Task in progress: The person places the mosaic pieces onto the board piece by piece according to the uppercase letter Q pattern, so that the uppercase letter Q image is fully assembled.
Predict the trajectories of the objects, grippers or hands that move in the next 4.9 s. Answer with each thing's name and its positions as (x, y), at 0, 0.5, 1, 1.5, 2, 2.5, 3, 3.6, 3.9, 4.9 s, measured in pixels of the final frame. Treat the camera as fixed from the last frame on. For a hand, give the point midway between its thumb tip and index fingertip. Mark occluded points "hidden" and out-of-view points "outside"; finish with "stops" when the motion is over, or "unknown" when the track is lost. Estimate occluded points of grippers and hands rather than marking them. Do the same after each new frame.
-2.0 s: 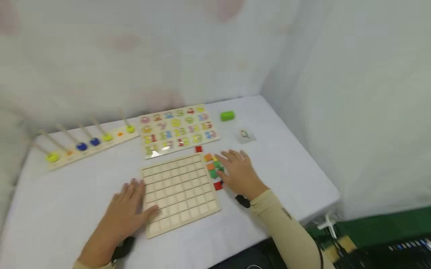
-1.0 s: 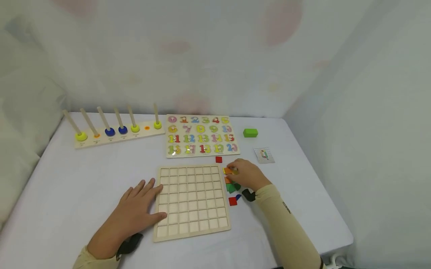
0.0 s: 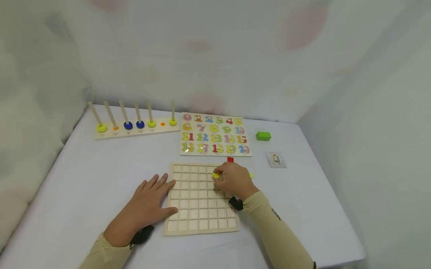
yellow quarter-circle tile: (215, 176) (194, 179) stops
red square tile: (230, 159) (230, 159) (230, 159) (230, 159) (230, 159) (233, 163) (209, 176) (202, 176) stops
right hand: (212, 179) (189, 180) (190, 180) (235, 172) (228, 167) (227, 166) (204, 180) (201, 186) (225, 185) (244, 178)

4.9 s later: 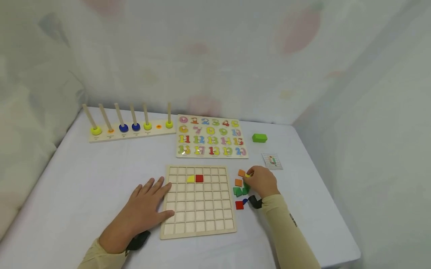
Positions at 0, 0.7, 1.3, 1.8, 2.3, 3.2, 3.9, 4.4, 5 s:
yellow quarter-circle tile: (248, 176) (215, 178) (207, 179) stops
orange square tile: (238, 182) (238, 182) (238, 182) (238, 182) (238, 182) (239, 183) (231, 181) (197, 189) (191, 187)
right hand: (241, 180) (208, 180) (202, 185) (218, 180) (232, 181) (235, 185) (224, 184) (189, 192) (203, 188)

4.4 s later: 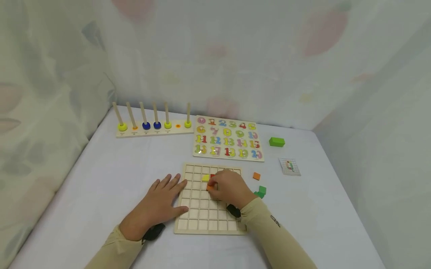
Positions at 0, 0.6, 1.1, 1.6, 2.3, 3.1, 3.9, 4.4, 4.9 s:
orange square tile: (257, 176) (257, 176) (257, 176) (257, 176) (257, 180) (206, 195) stops
green square tile: (262, 190) (262, 190) (262, 190) (262, 190) (262, 190) (262, 190) (262, 190) (263, 190) (249, 186)
right hand: (203, 190) (216, 187) (248, 178) (261, 179) (250, 183) (203, 197) (254, 190) (258, 189) (242, 188)

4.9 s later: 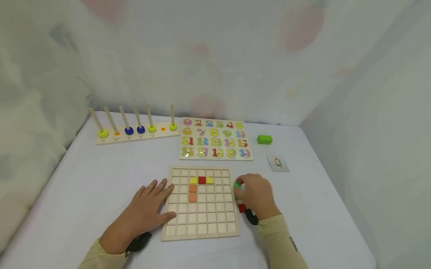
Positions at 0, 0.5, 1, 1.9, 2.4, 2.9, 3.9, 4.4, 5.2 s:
green square tile: (237, 185) (208, 187) stops
green square tile: (238, 195) (238, 195) (238, 195) (238, 195) (238, 195) (238, 196) (239, 197) (211, 197) (211, 196)
right hand: (231, 189) (203, 191) (206, 193) (243, 198) (238, 196) (235, 198) (233, 199) (205, 203) (241, 207)

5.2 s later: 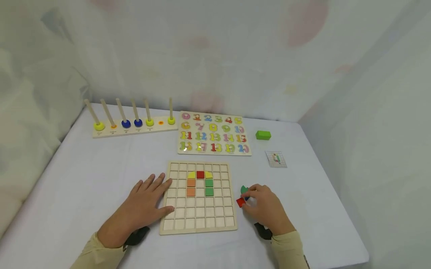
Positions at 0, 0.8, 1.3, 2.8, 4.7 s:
red square tile: (240, 202) (216, 198) (200, 202) stops
green quarter-circle tile: (244, 190) (244, 190) (244, 190) (192, 202) (191, 200)
right hand: (239, 202) (213, 201) (198, 207) (187, 205) unknown

